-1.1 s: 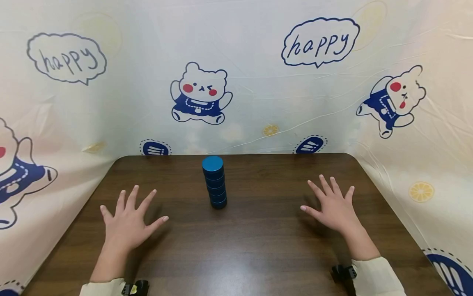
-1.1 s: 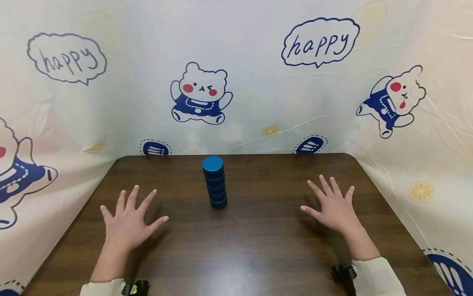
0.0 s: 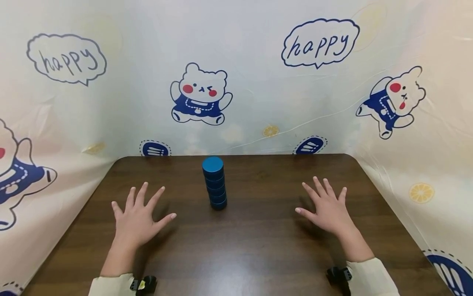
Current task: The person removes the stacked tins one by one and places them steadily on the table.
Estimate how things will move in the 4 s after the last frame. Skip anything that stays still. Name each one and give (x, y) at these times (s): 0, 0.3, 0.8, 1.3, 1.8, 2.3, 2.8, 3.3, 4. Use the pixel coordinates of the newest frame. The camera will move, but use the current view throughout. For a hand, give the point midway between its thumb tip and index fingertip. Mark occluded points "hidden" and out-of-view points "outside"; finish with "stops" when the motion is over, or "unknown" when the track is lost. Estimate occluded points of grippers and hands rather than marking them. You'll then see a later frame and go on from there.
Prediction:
left hand: (162, 201) (164, 200) (169, 198) (176, 198) (184, 198) (190, 197) (196, 193) (201, 190) (203, 187)
right hand: (293, 197) (289, 196) (281, 194) (277, 195) (272, 198) (269, 196) (263, 193) (255, 191) (246, 186)

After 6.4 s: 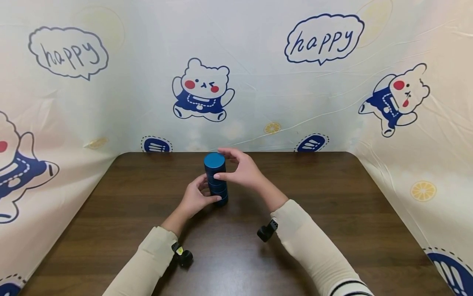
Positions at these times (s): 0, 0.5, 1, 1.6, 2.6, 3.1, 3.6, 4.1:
round blue tin: (215, 163) (215, 163) (219, 162) (226, 160) (238, 161) (241, 166) (241, 170) (242, 173)
right hand: (209, 162) (208, 162) (212, 161) (219, 159) (231, 160) (234, 165) (234, 170) (236, 172)

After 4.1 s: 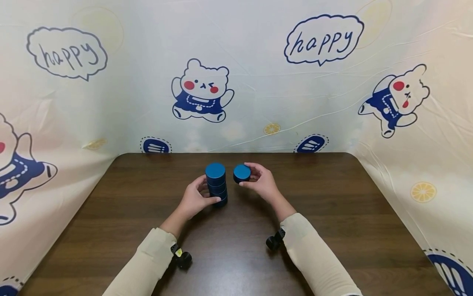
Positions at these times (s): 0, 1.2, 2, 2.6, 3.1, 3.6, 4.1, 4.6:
round blue tin: (242, 173) (243, 184) stops
right hand: (236, 173) (237, 183) (238, 182) (238, 176) (229, 174) (218, 173) (210, 171) (208, 172)

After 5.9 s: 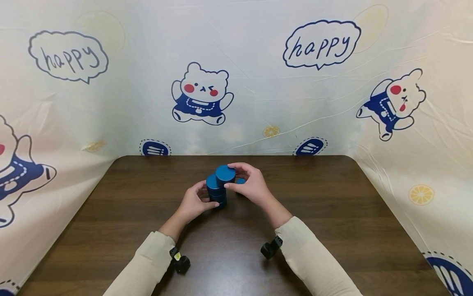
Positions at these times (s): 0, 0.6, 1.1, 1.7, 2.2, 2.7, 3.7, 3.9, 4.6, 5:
round blue tin: (225, 175) (230, 175) (234, 176) (239, 179) (245, 180) (252, 180) (260, 180) (261, 180) (264, 184) (265, 186)
right hand: (220, 175) (225, 175) (228, 176) (234, 179) (240, 180) (246, 179) (255, 180) (256, 181) (258, 185) (260, 187)

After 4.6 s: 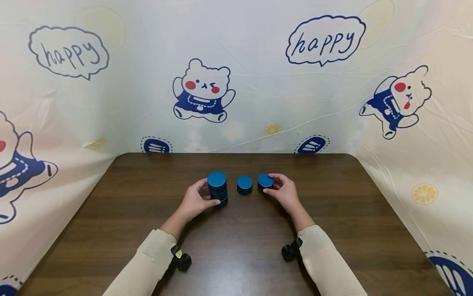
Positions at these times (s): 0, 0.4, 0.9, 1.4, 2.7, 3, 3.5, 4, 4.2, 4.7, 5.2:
right hand: (260, 183) (261, 186) (263, 186) (262, 179) (233, 178) (227, 178) (220, 179) (213, 181) (211, 182) (212, 182) (216, 182)

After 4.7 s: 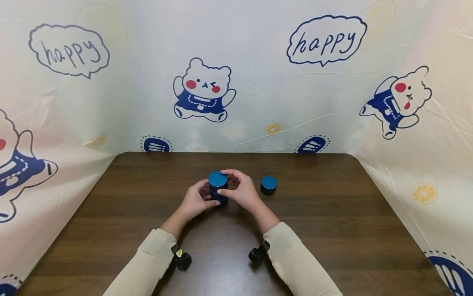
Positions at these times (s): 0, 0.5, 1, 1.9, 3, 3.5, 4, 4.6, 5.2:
round blue tin: (218, 181) (222, 181) (228, 181) (237, 181) (249, 181) (257, 180) (263, 179) (275, 178) (284, 179)
right hand: (212, 181) (217, 181) (223, 181) (232, 181) (244, 181) (253, 180) (259, 180) (271, 179) (281, 179)

